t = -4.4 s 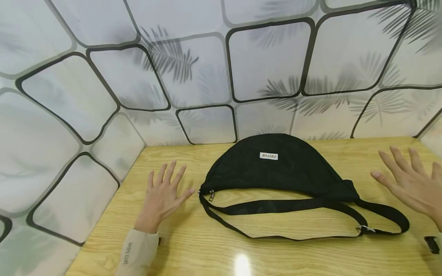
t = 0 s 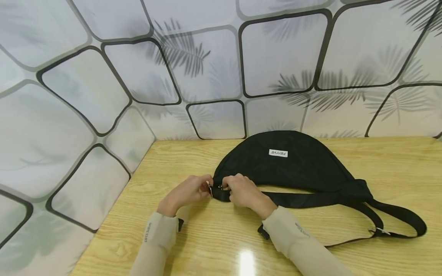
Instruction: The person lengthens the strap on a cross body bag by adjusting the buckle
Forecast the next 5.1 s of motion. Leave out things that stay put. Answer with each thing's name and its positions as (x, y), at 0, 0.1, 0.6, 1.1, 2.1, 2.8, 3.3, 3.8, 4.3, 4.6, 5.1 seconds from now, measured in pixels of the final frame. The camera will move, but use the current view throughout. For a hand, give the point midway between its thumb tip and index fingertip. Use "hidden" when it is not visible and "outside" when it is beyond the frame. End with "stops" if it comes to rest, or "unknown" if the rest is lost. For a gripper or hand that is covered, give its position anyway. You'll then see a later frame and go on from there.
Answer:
left hand: (209, 191) (209, 191) (212, 189) (214, 181) (219, 179) (222, 181) (219, 179) (222, 181) (221, 180) (224, 184) (222, 181)
right hand: (227, 191) (228, 191) (230, 188) (227, 181) (227, 181) (222, 183) (229, 187) (226, 185) (237, 187) (227, 185) (247, 186)

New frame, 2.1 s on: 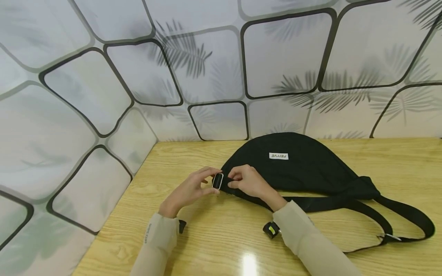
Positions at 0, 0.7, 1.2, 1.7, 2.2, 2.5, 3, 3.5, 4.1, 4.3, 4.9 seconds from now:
right hand: (228, 183) (224, 185) (231, 190) (228, 187) (239, 189) (229, 187) (249, 188) (233, 187) (230, 180) (228, 180) (221, 183)

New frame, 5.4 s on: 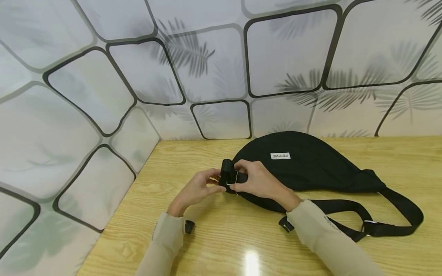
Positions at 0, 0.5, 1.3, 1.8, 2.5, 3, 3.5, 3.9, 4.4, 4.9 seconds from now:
left hand: (227, 181) (225, 182) (221, 179) (221, 181) (254, 181) (263, 184) (261, 179) (263, 178) (266, 179) (267, 179)
right hand: (231, 179) (242, 178) (262, 176) (265, 179) (264, 179) (264, 179) (272, 176) (277, 180) stops

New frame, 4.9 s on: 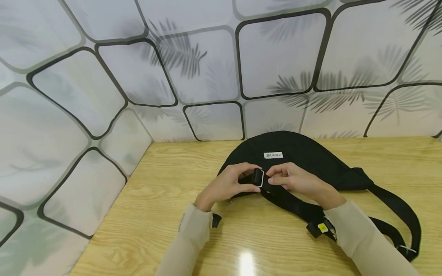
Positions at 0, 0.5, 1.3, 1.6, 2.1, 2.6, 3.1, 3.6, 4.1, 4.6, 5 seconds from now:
right hand: (267, 181) (271, 183) (272, 185) (271, 184) (267, 179) (267, 175) (262, 171) (254, 175) (255, 177) (259, 177) (264, 175)

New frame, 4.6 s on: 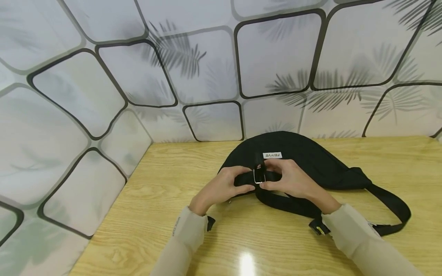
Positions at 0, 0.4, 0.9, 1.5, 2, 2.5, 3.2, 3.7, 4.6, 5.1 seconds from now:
left hand: (254, 179) (252, 180) (251, 180) (244, 180) (240, 178) (236, 178) (267, 175) (278, 177) (279, 173) (282, 175)
right hand: (258, 176) (263, 174) (268, 175) (278, 173) (285, 169) (288, 172) (281, 173) (278, 175) (289, 174) (285, 175)

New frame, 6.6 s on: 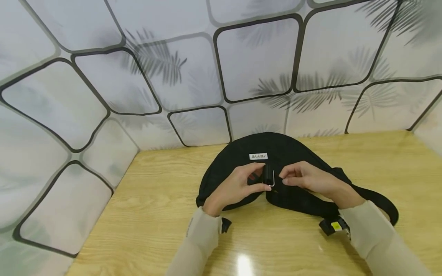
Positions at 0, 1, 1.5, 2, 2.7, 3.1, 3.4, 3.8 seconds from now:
left hand: (270, 179) (268, 177) (271, 180) (270, 185) (269, 176) (267, 178) (265, 179) (261, 180)
right hand: (281, 183) (278, 180) (275, 173) (271, 168) (264, 176) (267, 177) (269, 177) (275, 176)

